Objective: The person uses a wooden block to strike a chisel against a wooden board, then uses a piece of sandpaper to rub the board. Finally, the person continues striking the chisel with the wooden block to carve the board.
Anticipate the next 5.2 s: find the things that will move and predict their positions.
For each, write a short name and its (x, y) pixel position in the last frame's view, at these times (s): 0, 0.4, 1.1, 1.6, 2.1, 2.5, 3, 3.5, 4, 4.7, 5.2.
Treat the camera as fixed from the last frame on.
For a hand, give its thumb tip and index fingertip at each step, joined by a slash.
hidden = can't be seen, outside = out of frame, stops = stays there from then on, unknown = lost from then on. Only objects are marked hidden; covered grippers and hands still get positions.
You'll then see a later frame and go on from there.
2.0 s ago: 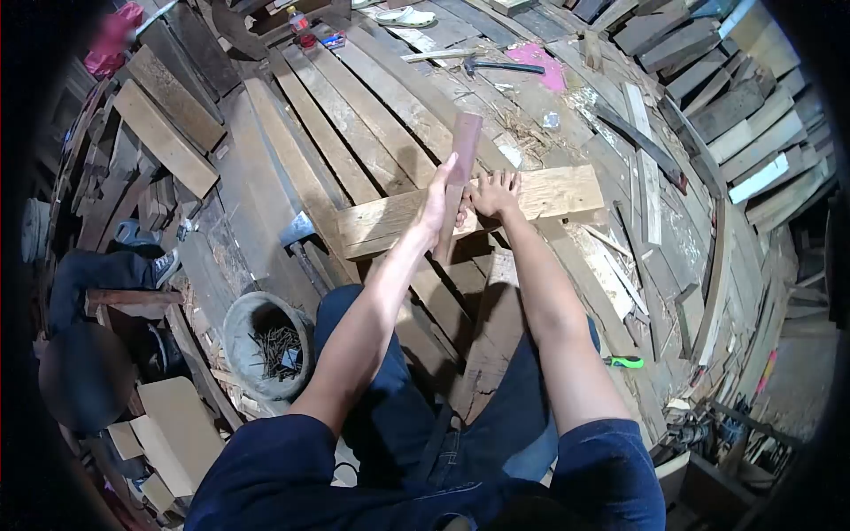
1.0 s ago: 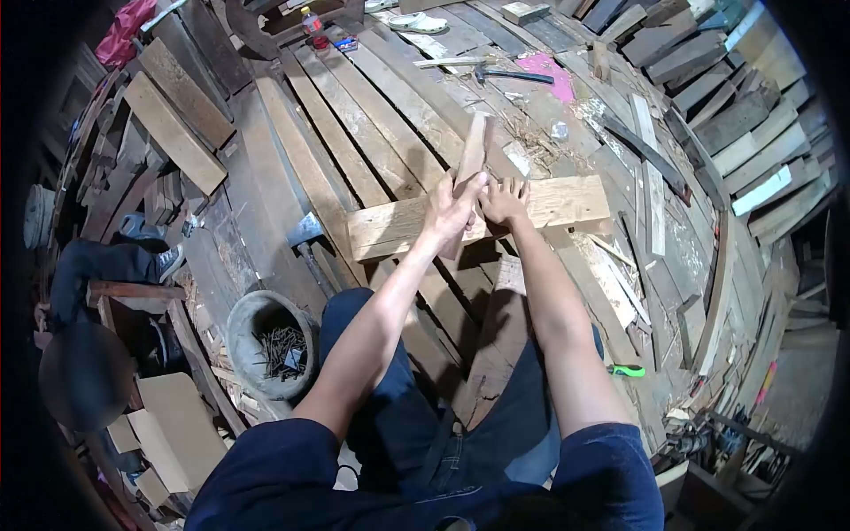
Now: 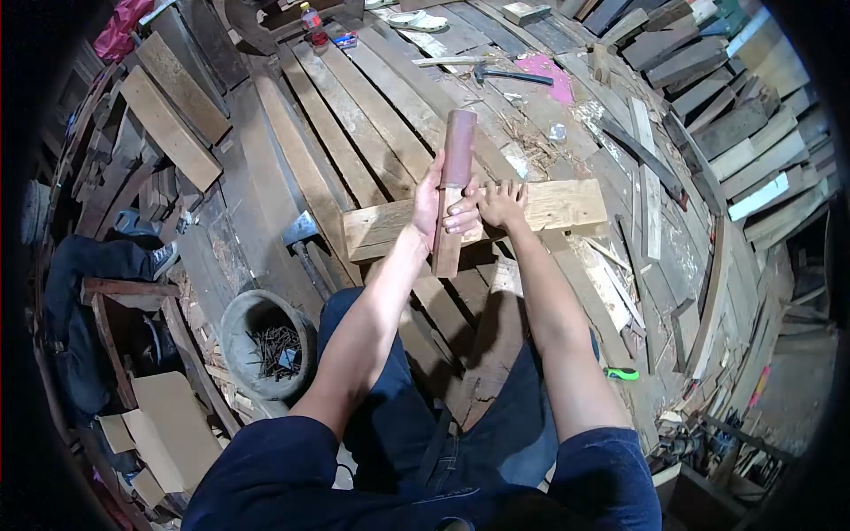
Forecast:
wooden stick wrapped with sandpaper: (453, 192) (445, 191) (468, 202) (468, 203) (464, 199) stops
left hand: (434, 148)/(465, 191) (427, 148)/(454, 189) (458, 164)/(485, 203) (465, 172)/(482, 203) (468, 169)/(479, 192) (469, 170)/(476, 202) (462, 164)/(475, 204) (455, 171)/(473, 205) (465, 165)/(474, 205) (453, 159)/(472, 204) (443, 155)/(480, 200)

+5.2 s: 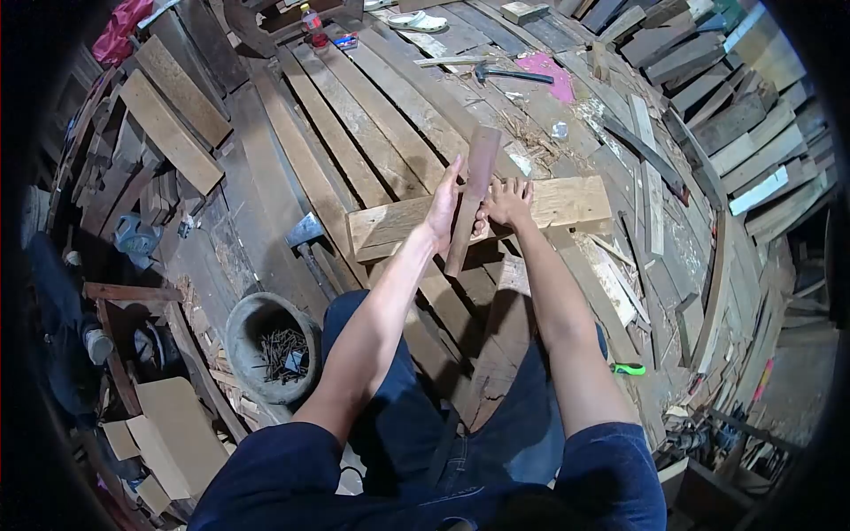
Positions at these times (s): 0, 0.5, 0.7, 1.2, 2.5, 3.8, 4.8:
wooden stick wrapped with sandpaper: (470, 200) (464, 199) (463, 199) (463, 199) (429, 194) (516, 198) (571, 210)
left hand: (452, 152)/(489, 197) (461, 152)/(478, 200) (457, 150)/(476, 199) (451, 149)/(473, 202) (444, 169)/(455, 172) (436, 198)/(412, 190) (437, 197)/(417, 195)
right hand: (482, 194)/(495, 181) (482, 194)/(495, 181) (482, 194)/(496, 180) (482, 195)/(496, 179) (478, 219)/(479, 223) (518, 220)/(522, 237) (575, 243)/(583, 204)

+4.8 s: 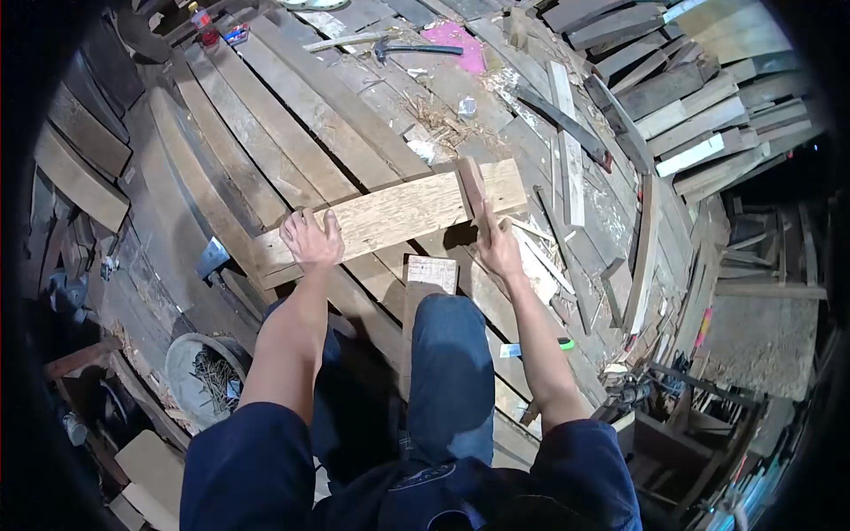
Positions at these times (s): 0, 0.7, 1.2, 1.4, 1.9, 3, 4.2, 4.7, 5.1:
wooden stick wrapped with sandpaper: (478, 202) (456, 191) (442, 199) (444, 210) (444, 210) (444, 208) (432, 177) (422, 183) (414, 182)
right hand: (484, 241)/(489, 201) (472, 220)/(471, 201) (455, 234)/(455, 198) (480, 192)/(486, 166) (491, 166)/(491, 158) (443, 243)/(459, 231) (440, 182)/(439, 180) (423, 189)/(416, 178) (418, 186)/(412, 181)

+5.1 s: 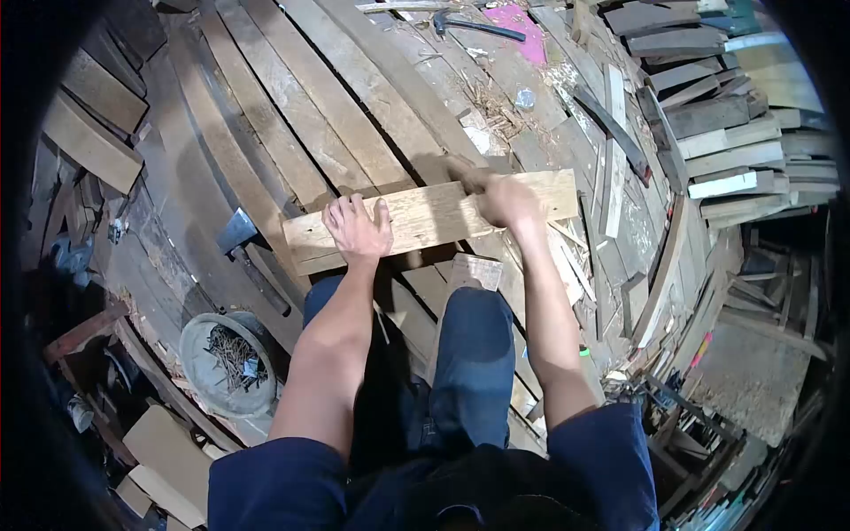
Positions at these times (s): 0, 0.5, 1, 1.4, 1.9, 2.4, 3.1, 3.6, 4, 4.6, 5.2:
wooden stick wrapped with sandpaper: (481, 185) (470, 186) (459, 193) (517, 191) (520, 187) (551, 183) (519, 188) (572, 180) (520, 187) (571, 183) (530, 187)
right hand: (490, 194)/(481, 184) (483, 203)/(481, 193) (464, 207)/(457, 193) (514, 197)/(512, 188) (522, 200)/(513, 176) (553, 195)/(549, 176) (515, 206)/(522, 196) (572, 193)/(571, 179) (528, 200)/(527, 181) (567, 195)/(568, 184) (546, 210)/(547, 200)

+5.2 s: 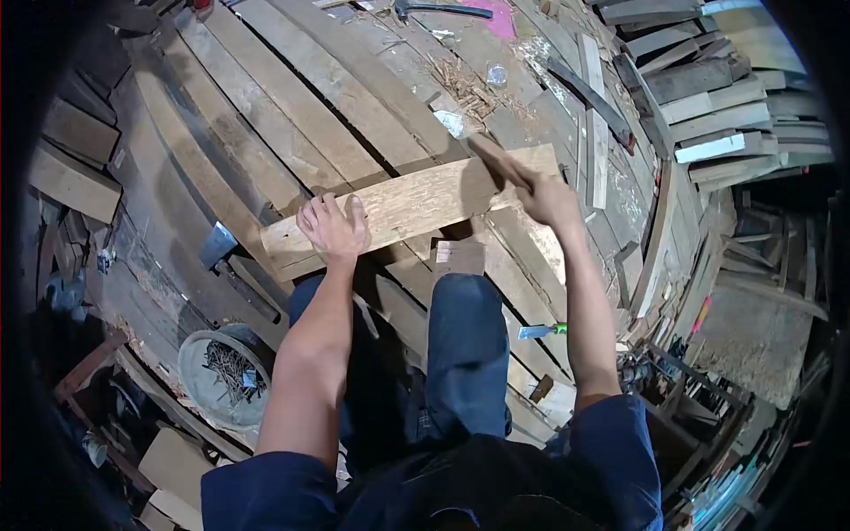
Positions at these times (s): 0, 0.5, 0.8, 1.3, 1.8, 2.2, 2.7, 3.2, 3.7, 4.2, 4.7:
wooden stick wrapped with sandpaper: (506, 166) (556, 175) (543, 190) (540, 205) (535, 200) (538, 213) (542, 194) (546, 191) (552, 192) (554, 193) (556, 200)
right hand: (525, 188)/(525, 177) (553, 196)/(557, 173) (541, 218)/(548, 191) (530, 233)/(545, 206) (524, 229)/(543, 203) (525, 238)/(546, 214) (528, 217)/(547, 192) (531, 212)/(552, 188) (536, 208)/(557, 188) (538, 210)/(562, 191) (538, 218)/(564, 200)

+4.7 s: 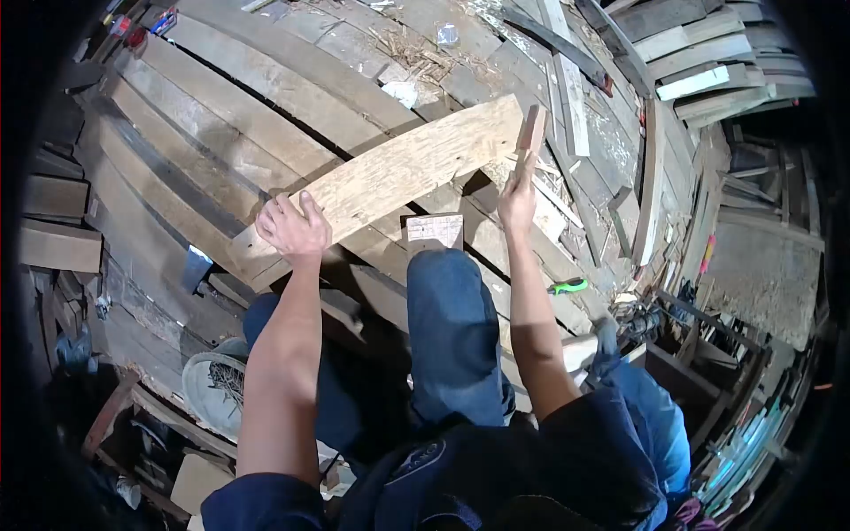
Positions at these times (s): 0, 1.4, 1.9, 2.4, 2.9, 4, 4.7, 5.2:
wooden stick wrapped with sandpaper: (527, 154) (511, 152) (509, 172) (499, 187) (507, 187) (502, 185) (503, 146) (497, 172)
right hand: (510, 176)/(535, 153) (498, 177)/(518, 149) (502, 203)/(518, 172) (487, 219)/(506, 189) (496, 212)/(515, 181) (492, 218)/(508, 185) (490, 173)/(506, 144) (490, 202)/(506, 167)

